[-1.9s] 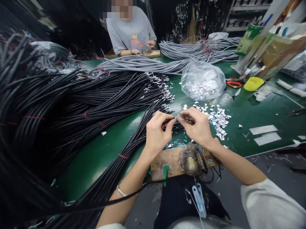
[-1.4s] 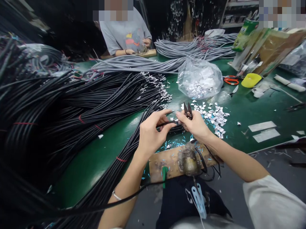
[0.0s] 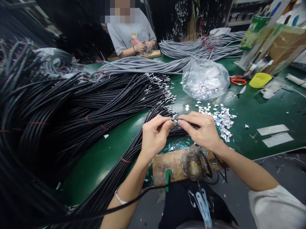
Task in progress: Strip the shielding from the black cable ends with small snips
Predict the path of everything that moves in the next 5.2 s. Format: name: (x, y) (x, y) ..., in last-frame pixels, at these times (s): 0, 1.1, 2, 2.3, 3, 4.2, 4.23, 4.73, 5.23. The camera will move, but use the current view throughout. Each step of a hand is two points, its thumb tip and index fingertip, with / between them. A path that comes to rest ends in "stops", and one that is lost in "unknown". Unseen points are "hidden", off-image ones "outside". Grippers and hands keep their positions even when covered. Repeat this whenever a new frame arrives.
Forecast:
small black snips: (192, 125) (189, 129) (191, 113) (180, 124) (183, 123) (193, 119) (193, 119) (192, 121) (191, 115)
left hand: (173, 121)/(174, 125) (177, 121)/(177, 128) (181, 124)/(177, 128) (180, 122)/(176, 128) (174, 119)/(172, 126) (174, 119)/(174, 124) (174, 119)/(174, 124) (177, 124)/(174, 122) (177, 122)/(180, 114)
right hand: (179, 122)/(175, 120) (182, 127)/(182, 130) (177, 115)/(178, 119) (179, 121)/(177, 122) (178, 121)/(176, 123) (180, 119)/(178, 117) (180, 119)/(178, 117) (181, 121)/(179, 119) (178, 120)/(178, 120)

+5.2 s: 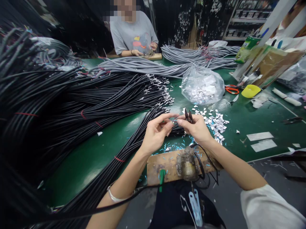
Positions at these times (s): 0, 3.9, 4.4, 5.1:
small black snips: (189, 117) hidden (179, 118) (181, 133)
black cable: (170, 122) hidden (163, 123) (170, 124)

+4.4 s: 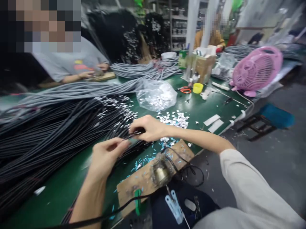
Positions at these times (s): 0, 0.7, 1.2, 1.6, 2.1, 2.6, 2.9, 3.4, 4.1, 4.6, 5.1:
small black snips: (138, 131) (144, 144) (143, 135) (144, 136) (145, 136) (146, 134) (143, 130) (144, 126) (152, 119) (148, 125) (145, 132)
black cable: (124, 142) (130, 141) (122, 141) (123, 142) (123, 142) (124, 139) (126, 139) (130, 139) (129, 138) (130, 139) (124, 138)
left hand: (129, 142)/(127, 147) (135, 139)/(135, 142) (124, 140)/(124, 142) (123, 141)/(125, 143) (124, 141)/(124, 143) (124, 138)/(128, 139) (128, 138)/(130, 141) (134, 139)/(136, 143) (131, 138)/(131, 139) (132, 139)/(133, 139) (126, 139)/(126, 138)
right hand: (133, 137)/(131, 138) (141, 138)/(133, 140) (134, 137)/(128, 135) (134, 137)/(128, 137) (134, 138)/(129, 138) (135, 136)/(130, 136) (133, 135)/(133, 133) (133, 138)/(136, 137) (142, 123)/(141, 122) (135, 134)/(136, 136) (134, 133)/(128, 136)

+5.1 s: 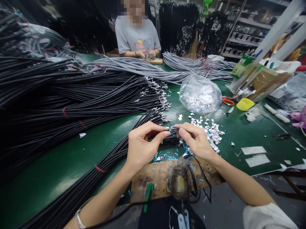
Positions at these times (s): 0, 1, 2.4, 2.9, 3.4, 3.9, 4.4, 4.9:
small black snips: (189, 134) (188, 137) (187, 127) (200, 124) (196, 135) (196, 134) (195, 135) (193, 129)
black cable: (166, 130) (166, 131) (170, 137) (168, 134) (168, 134) (169, 135) (170, 136) (172, 139)
left hand: (168, 132)/(167, 131) (167, 132)/(168, 133) (175, 139)/(170, 142) (171, 136)/(169, 136) (170, 135)/(168, 136) (171, 136)/(169, 138) (172, 137)/(170, 139) (174, 139)/(176, 140)
right hand: (178, 130)/(170, 129) (178, 132)/(170, 129) (177, 134)/(179, 136) (195, 119)/(190, 119) (183, 132)/(178, 130) (182, 132)/(177, 128) (182, 135)/(179, 124) (180, 139)/(175, 132)

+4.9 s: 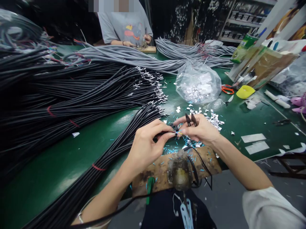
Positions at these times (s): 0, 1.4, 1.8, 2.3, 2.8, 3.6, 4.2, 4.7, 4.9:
small black snips: (192, 121) (187, 137) (189, 120) (193, 134) (189, 125) (187, 132) (198, 116) (191, 115) (191, 116)
black cable: (170, 132) (168, 128) (168, 130) (167, 126) (168, 129) (166, 126) hidden hidden hidden
left hand: (172, 132)/(174, 133) (170, 130)/(169, 132) (170, 129)/(172, 132) (169, 128)/(169, 131) (170, 130)/(172, 132) (170, 127)/(169, 120) (154, 117)/(155, 114) (144, 126)/(141, 123) (146, 124)/(143, 123)
right hand: (178, 132)/(173, 125) (182, 130)/(175, 120) (175, 131)/(171, 125) (182, 130)/(180, 119) (175, 131)/(175, 120) (178, 133)/(174, 113) (190, 118)/(184, 106) (189, 116)/(179, 109) (189, 117)/(183, 115)

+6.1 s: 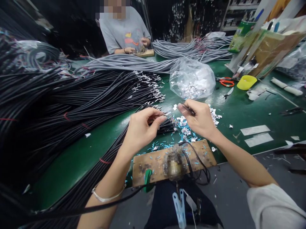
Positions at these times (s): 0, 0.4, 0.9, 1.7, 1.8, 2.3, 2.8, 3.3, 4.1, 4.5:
small black snips: (187, 110) (187, 112) (186, 115) (174, 112) (174, 113) (174, 113) (172, 114) (174, 117) (181, 124) (175, 113)
black cable: (161, 115) (162, 116) (162, 118) (159, 116) (158, 116) (158, 115) (158, 116) (163, 117) (167, 124) (163, 121)
left hand: (164, 117)/(164, 117) (166, 119)/(165, 117) (165, 119)/(165, 119) (162, 117)/(162, 118) (162, 117)/(162, 117) (161, 117)/(161, 118) (161, 117)/(162, 118) (163, 118)/(165, 119) (169, 128)/(173, 129) (165, 120)/(166, 122)
right hand: (177, 107)/(184, 116) (174, 112)/(175, 116) (171, 116)/(171, 117) (174, 116)/(172, 105) (175, 116)/(172, 106) (175, 118)/(171, 106) (174, 119)/(170, 108) (176, 123)/(165, 115) (175, 125)/(177, 129) (165, 122)/(174, 124)

